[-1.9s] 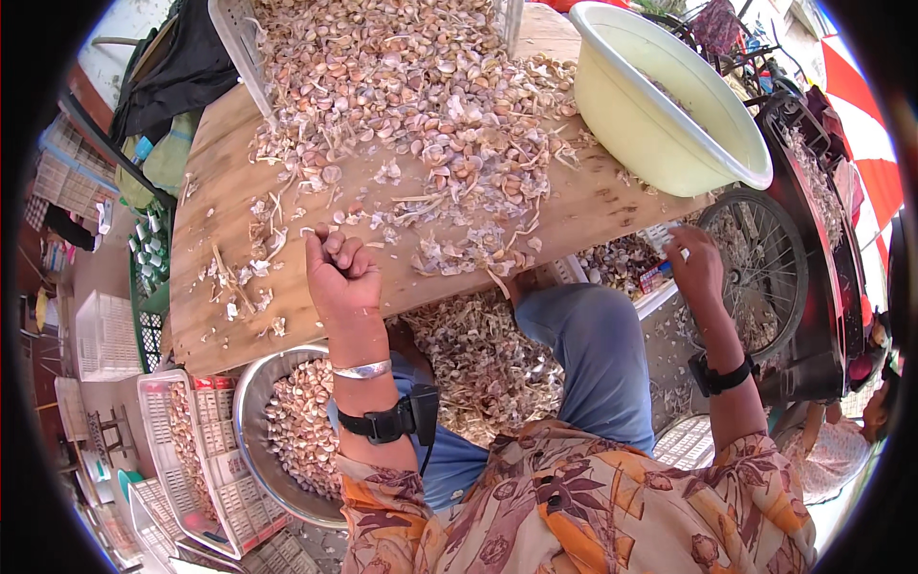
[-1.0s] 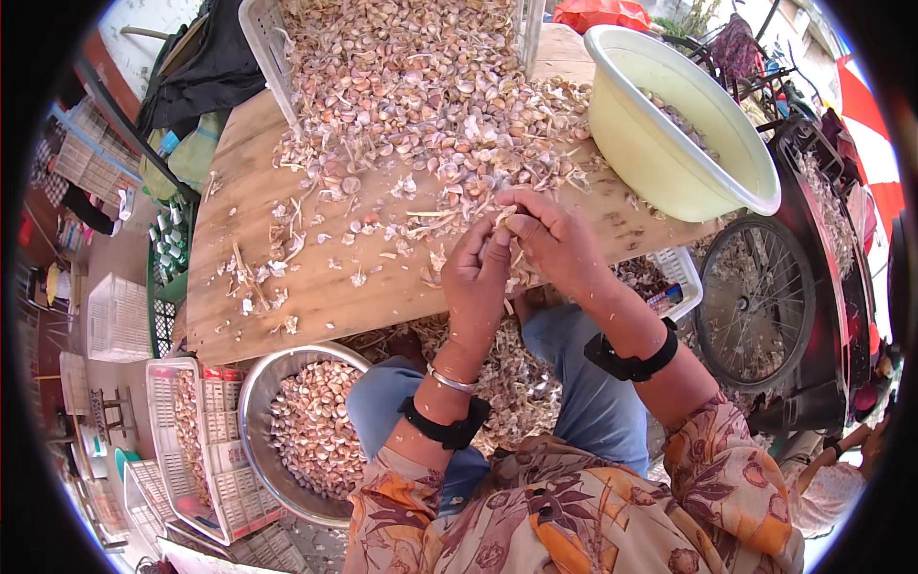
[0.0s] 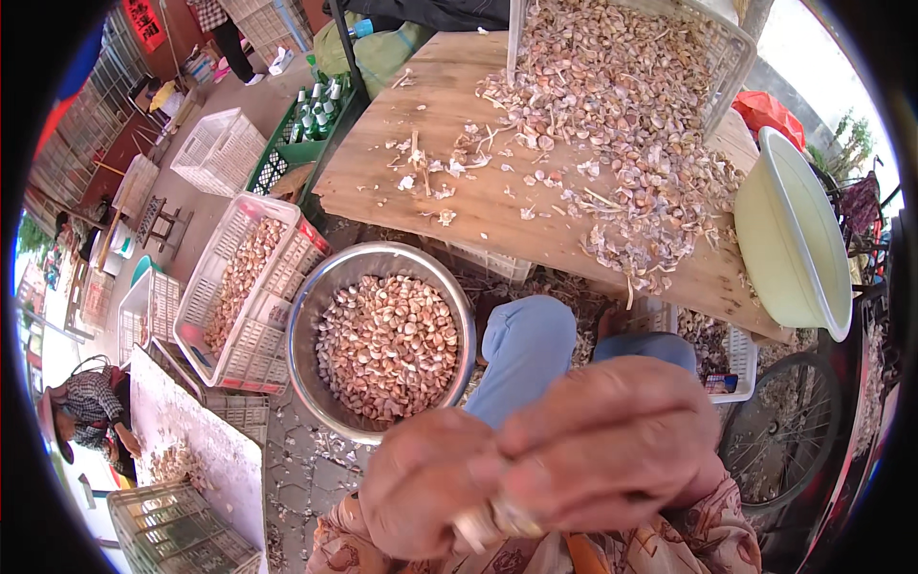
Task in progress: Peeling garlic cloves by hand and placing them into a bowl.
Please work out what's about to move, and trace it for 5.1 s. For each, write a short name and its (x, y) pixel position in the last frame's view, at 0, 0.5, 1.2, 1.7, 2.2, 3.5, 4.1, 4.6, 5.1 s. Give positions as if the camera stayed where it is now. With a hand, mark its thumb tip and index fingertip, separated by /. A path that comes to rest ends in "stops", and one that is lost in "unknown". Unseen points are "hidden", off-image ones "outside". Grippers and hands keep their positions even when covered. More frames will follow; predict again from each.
left hand: (478, 473)/(463, 435) (461, 213)/(460, 205) (553, 162)/(551, 157) (515, 183)/(513, 176) (500, 166)/(498, 163) (616, 221)/(623, 200) (657, 237)/(659, 233) (775, 410)/(787, 384) (750, 534)/(781, 498)
right hand: (497, 481)/(482, 450) (586, 211)/(580, 203) (633, 203)/(618, 200) (613, 227)/(603, 232) (669, 221)/(662, 219) (710, 232)/(693, 229) (699, 231)/(692, 232) (647, 271)/(645, 267) (643, 275)/(643, 272)

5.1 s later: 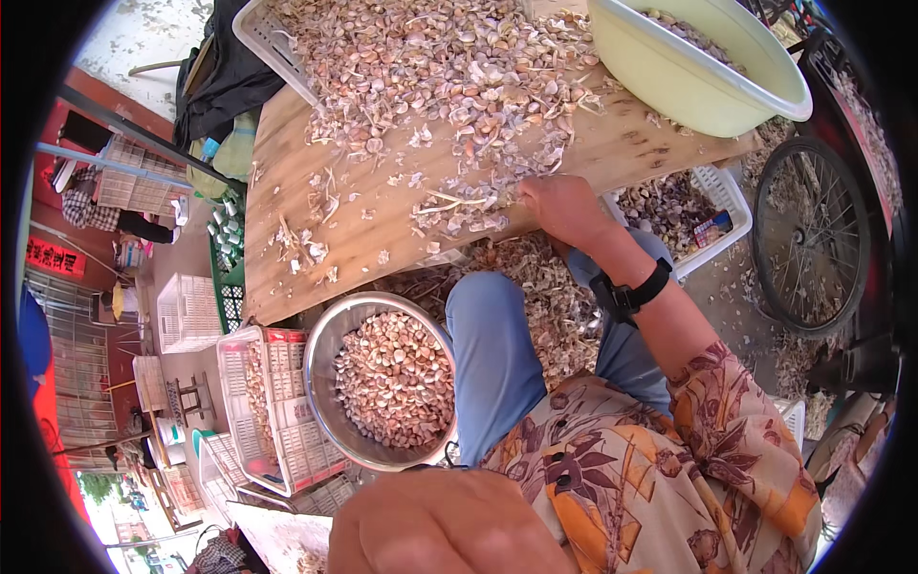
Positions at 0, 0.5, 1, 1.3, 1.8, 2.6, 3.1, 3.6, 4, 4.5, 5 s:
tan garlic clove: hidden hidden hidden hidden hidden hidden hidden (582, 131) (580, 200) hidden hidden
left hand: outside (526, 269)/(539, 269) (327, 370)/(336, 360) (379, 240)/(378, 234) (529, 124)/(526, 119) (650, 531)/(657, 542) (464, 151)/(450, 147) (466, 165)/(473, 165) (590, 215)/(573, 188) outside outside
right hand: (529, 199)/(529, 195) (555, 282)/(549, 266) (396, 310)/(385, 292) (533, 151)/(528, 146) (572, 118)/(574, 112) (563, 124)/(566, 118) (568, 120)/(571, 113) (581, 125)/(579, 123) (603, 209)/(582, 185) unknown

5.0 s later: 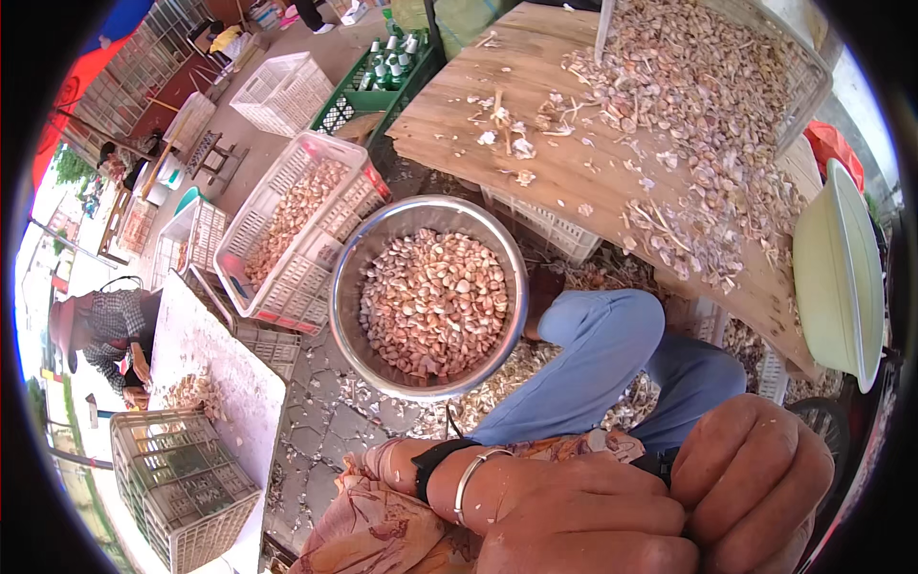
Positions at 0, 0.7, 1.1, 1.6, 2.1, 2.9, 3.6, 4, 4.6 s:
handful of garlic cloves: hidden hidden hidden hidden hidden hidden (675, 224) (674, 219) (662, 207)
left hand: outside (367, 319)/(379, 293) (435, 250)/(437, 237) (687, 247)/(695, 235) (693, 215)/(694, 214) (726, 256)/(729, 247) (685, 197)/(692, 202) (674, 196)/(684, 202) (661, 182)/(668, 185)
right hand: outside (381, 312)/(374, 285) (662, 245)/(657, 236) (721, 270)/(720, 258) (718, 243)/(718, 240) (741, 244)/(736, 243) (747, 250)/(747, 245) (727, 220)/(723, 214) (715, 200)/(711, 197)

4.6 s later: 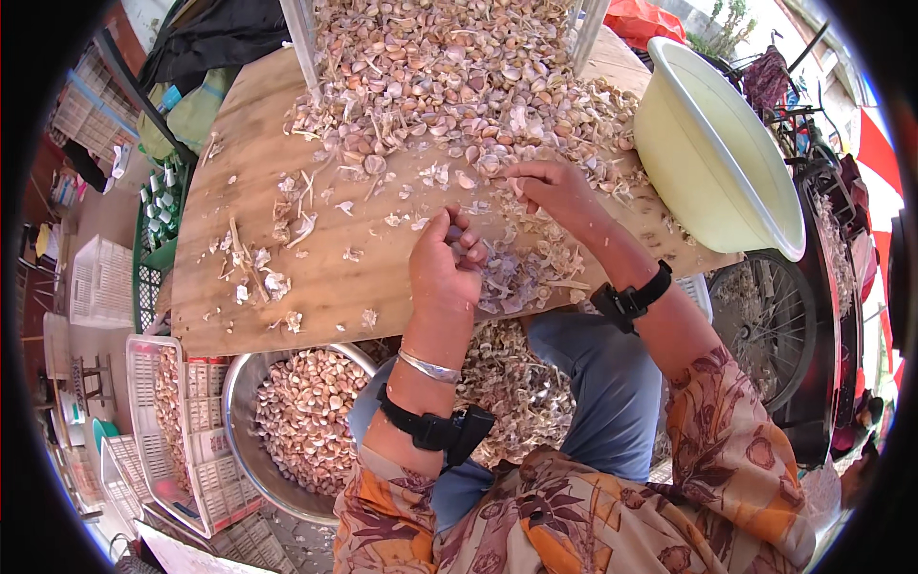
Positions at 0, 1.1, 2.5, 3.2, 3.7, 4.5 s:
handful of garlic cloves: (458, 240) (458, 268) (448, 264) (458, 244) (502, 253) (431, 242)
pale pink garlic clove: hidden hidden hidden hidden (497, 241) (486, 203)
left hand: (441, 212)/(452, 209) (439, 226)/(458, 223) (426, 227)/(442, 222) (436, 216)/(449, 211) (487, 217)/(490, 228) (398, 221)/(420, 208)
right hand: (519, 188)/(514, 183) (535, 179)/(530, 175) (531, 165)/(530, 163) (494, 173)/(481, 165) (509, 224)/(503, 218) (490, 192)/(474, 185)

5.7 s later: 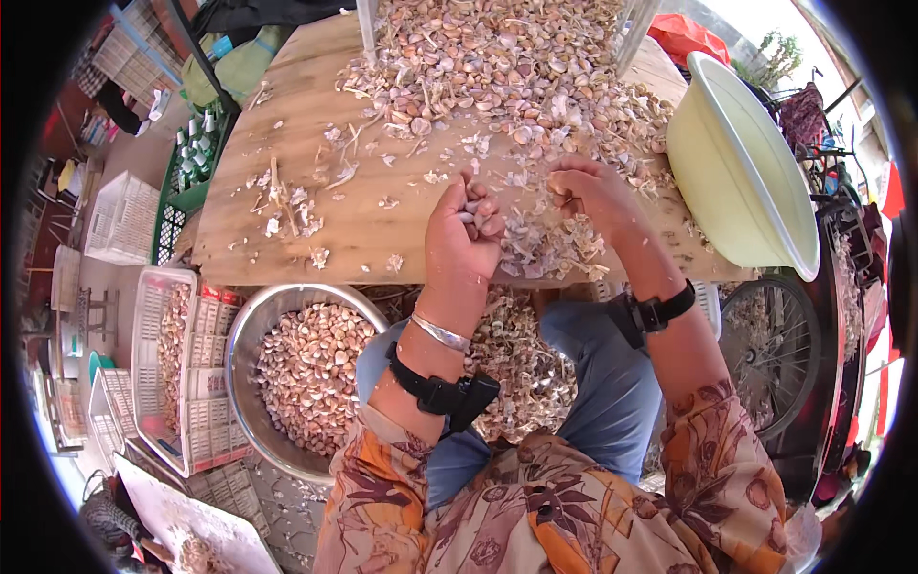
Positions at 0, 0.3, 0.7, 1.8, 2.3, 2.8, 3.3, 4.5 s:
handful of garlic cloves: (470, 217) (284, 331) hidden hidden hidden hidden hidden hidden
tan garlic clove: (559, 192) (586, 284) (468, 433) outside hidden hidden hidden hidden
left hand: (454, 177)/(468, 170) (255, 308)/(269, 287) (477, 446)/(468, 430) outside (372, 327)/(361, 298) (545, 207)/(545, 199) (543, 187)/(539, 183) (490, 156)/(492, 152)
right hand: (559, 182)/(551, 178) (604, 269)/(585, 261) (475, 421)/(461, 415) outside (586, 265)/(580, 254) (601, 266)/(596, 259) (602, 336)/(601, 329) (560, 158)/(553, 157)

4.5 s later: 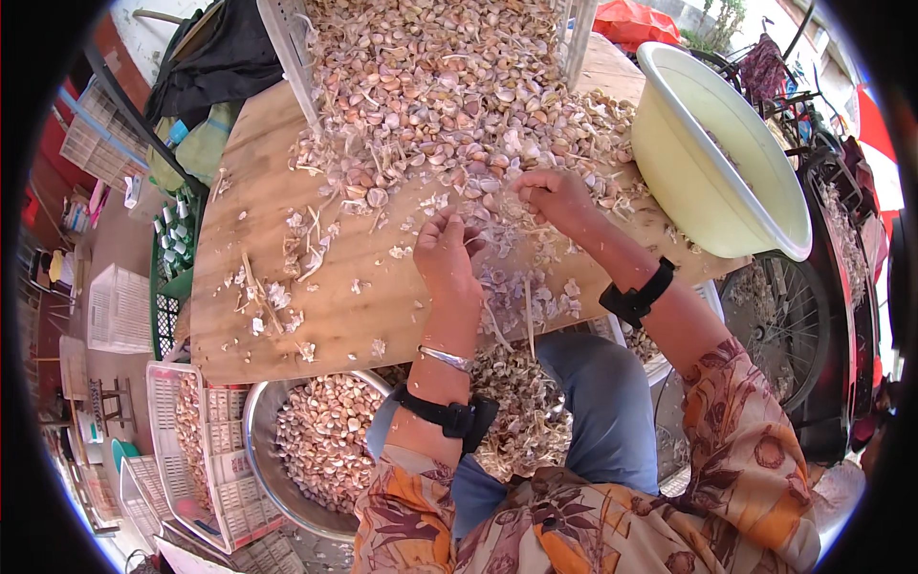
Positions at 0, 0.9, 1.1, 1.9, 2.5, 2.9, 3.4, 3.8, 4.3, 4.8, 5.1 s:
handful of garlic cloves: hidden (454, 257) (443, 261) hidden hidden hidden (461, 259) (432, 246) (435, 259) (453, 254) (459, 255)
pale garlic clove: hidden hidden hidden hidden (471, 207) (491, 236) hidden hidden hidden hidden hidden
pale pink garlic clove: hidden hidden hidden hidden hidden hidden hidden (458, 162) (474, 190) hidden hidden
left hand: (451, 216)/(453, 210) (439, 233)/(447, 227) (424, 235)/(432, 229) (416, 247)/(431, 240) (455, 221)/(475, 228) (482, 229)/(497, 232) (443, 233)/(454, 219) (401, 234)/(419, 212) (413, 234)/(421, 221) (431, 229)/(439, 222) (439, 229)/(447, 223)
right hand: (523, 199)/(517, 199) (485, 209)/(484, 206) (484, 215)/(485, 211) (465, 316)/(461, 298) (472, 210)/(473, 215) (492, 217)/(492, 217) (538, 193)/(523, 205) (464, 160)/(467, 162) (473, 196)/(469, 195) outside outside

